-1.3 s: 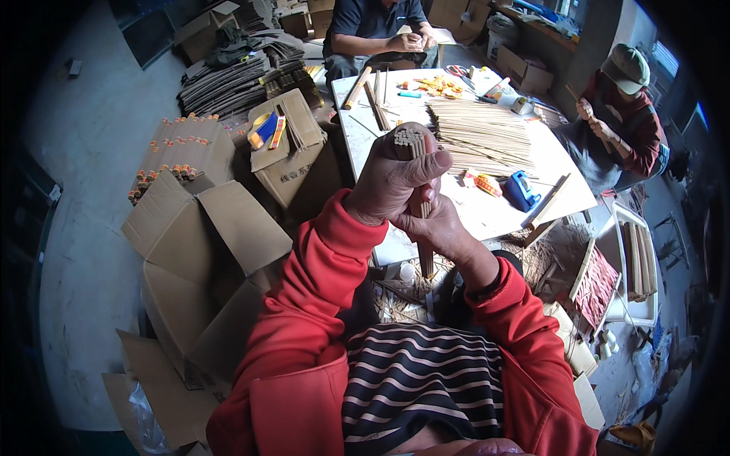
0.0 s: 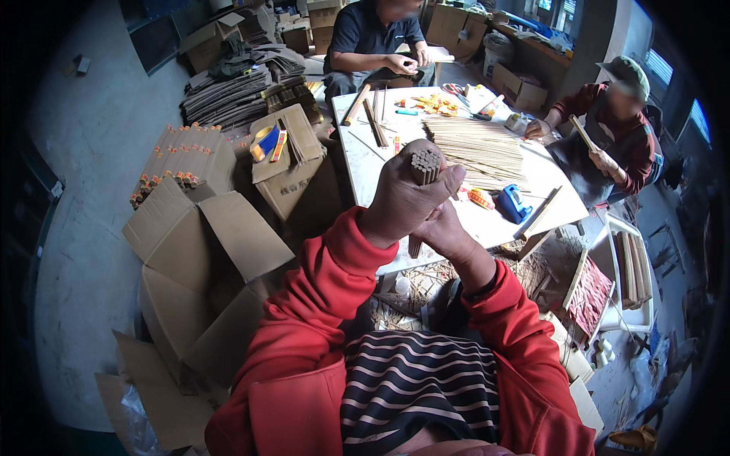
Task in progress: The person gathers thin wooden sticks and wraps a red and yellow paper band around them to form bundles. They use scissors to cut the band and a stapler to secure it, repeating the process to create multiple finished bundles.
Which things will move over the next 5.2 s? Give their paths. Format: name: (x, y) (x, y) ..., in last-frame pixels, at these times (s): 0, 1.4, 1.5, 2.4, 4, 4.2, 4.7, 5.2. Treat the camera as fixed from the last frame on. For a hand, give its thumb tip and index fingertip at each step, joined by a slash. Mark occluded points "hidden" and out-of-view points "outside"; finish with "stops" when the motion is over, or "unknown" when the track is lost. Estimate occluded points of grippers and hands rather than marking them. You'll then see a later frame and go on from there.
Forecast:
bundle of thin wooden sticks: (419, 205) (398, 289) (394, 285) (392, 266) stops
left hand: (459, 174)/(439, 176) (435, 281)/(430, 275) (430, 275)/(423, 271) (420, 257)/(413, 257) stops
right hand: (398, 221)/(398, 211) (424, 243)/(429, 244) (432, 230)/(432, 231) (471, 201)/(475, 199) (474, 207)/(486, 195) (476, 207)/(483, 198) (478, 190)/(481, 194) (488, 206)/(479, 205)

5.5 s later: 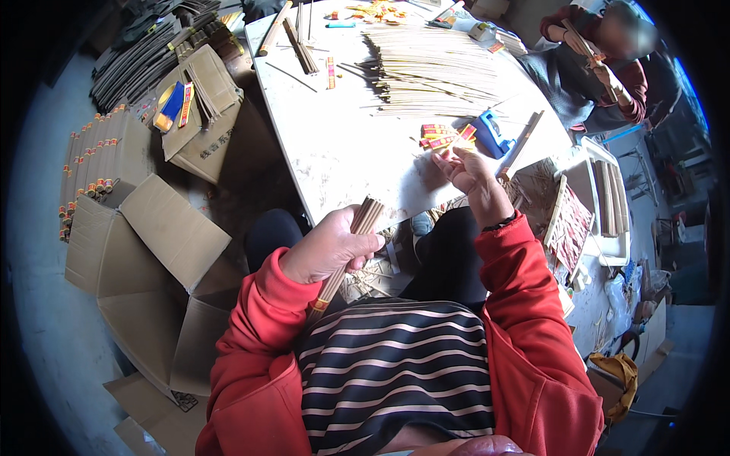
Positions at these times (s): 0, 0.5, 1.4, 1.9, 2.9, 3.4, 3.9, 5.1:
bundle of thin wooden sticks: (343, 259) (349, 257) (345, 262) (354, 280) (370, 296) (372, 296) (376, 295) (395, 296)
single red and yellow paper band: hidden hidden (435, 170) (396, 233) (412, 242) (414, 245) (417, 242) (434, 249)
left hand: (384, 239)/(377, 232) (390, 239)/(381, 233) (391, 238)/(380, 235) (402, 259)/(402, 239) (398, 238)/(412, 264) (398, 238)/(411, 265) (403, 236)/(413, 265) (427, 258)/(417, 224)
right hand: (463, 154)/(452, 154) (460, 149)/(454, 136) (441, 176)/(439, 179) (399, 238)/(403, 243) (415, 253)/(423, 263) (416, 256)/(425, 261) (418, 252)/(425, 254) (438, 268)/(433, 259)

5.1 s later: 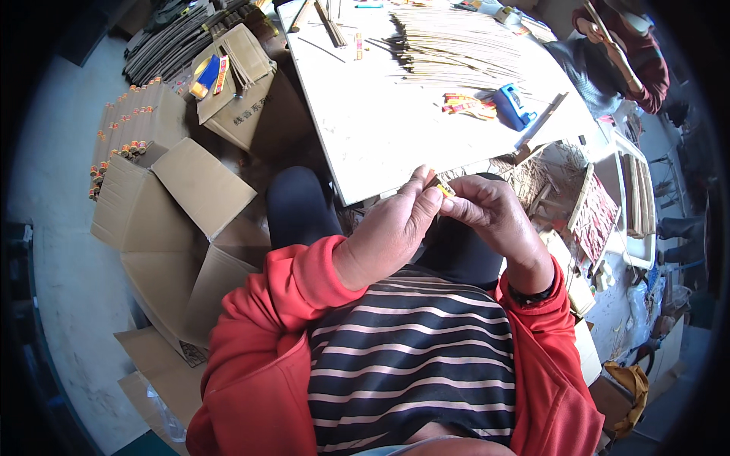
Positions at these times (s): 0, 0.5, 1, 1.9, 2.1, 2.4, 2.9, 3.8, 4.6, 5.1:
bundle of thin wooden sticks: (401, 234) (414, 246) (414, 246) (406, 254) (408, 254) (406, 254) (392, 232) (395, 231) (398, 212) (402, 211)
single red and yellow paper band: (441, 189) (456, 208) (454, 208) (454, 231) (454, 235) (453, 230) (426, 187) (432, 194) (428, 174) (430, 177)
left hand: (433, 192)/(428, 168) (454, 214)/(425, 162) (456, 220)/(435, 179) (440, 212)/(440, 181) (440, 205)/(456, 186) (450, 203)/(468, 191) (427, 194)/(423, 179) (416, 178)/(435, 194) (426, 170)/(431, 186) (428, 172)/(431, 189)
right hand: (444, 205)/(442, 203) (459, 229)/(445, 210) (464, 222)/(454, 217) (464, 227)/(450, 221) (465, 230)/(449, 225) (467, 223)/(451, 225) (438, 204)/(438, 207) (436, 207)/(432, 176) (517, 113)/(508, 110) (524, 108)/(525, 112)

